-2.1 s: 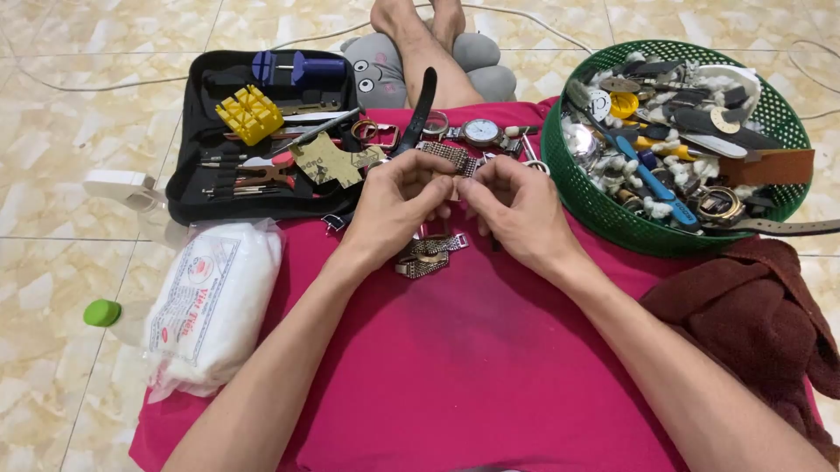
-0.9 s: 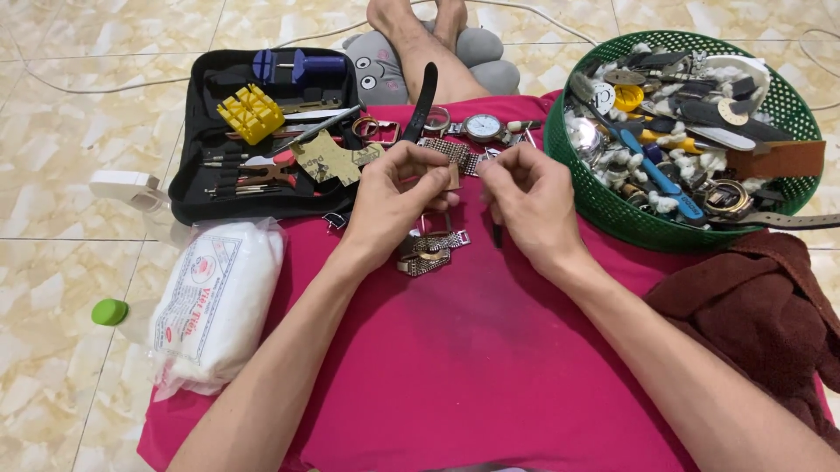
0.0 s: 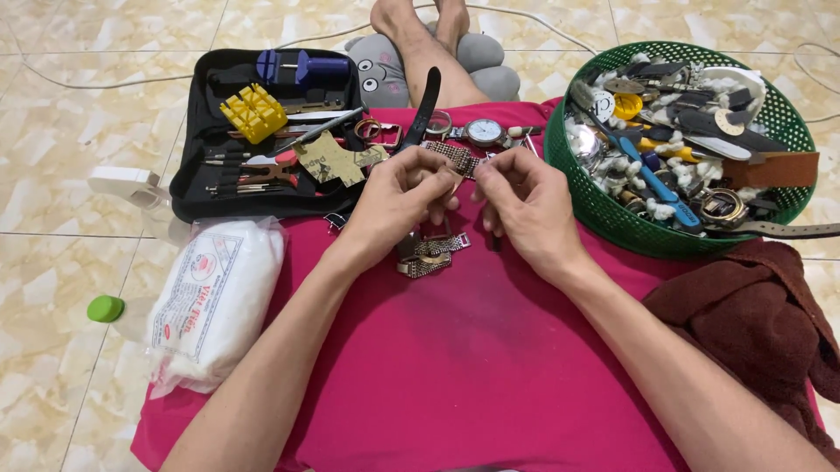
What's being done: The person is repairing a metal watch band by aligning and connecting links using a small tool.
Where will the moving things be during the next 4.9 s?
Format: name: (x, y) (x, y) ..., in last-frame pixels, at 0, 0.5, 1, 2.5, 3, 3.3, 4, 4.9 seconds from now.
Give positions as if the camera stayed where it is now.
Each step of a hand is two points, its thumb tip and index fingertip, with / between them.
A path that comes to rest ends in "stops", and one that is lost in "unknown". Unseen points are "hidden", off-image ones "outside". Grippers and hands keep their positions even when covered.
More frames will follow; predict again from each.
right hand: (483, 170)/(481, 181) (475, 177)/(478, 193) (474, 180)/(480, 193) (471, 180)/(472, 195) (470, 181)/(473, 194) (469, 179)/(472, 194) (472, 179)/(474, 195) (471, 189)/(472, 186)

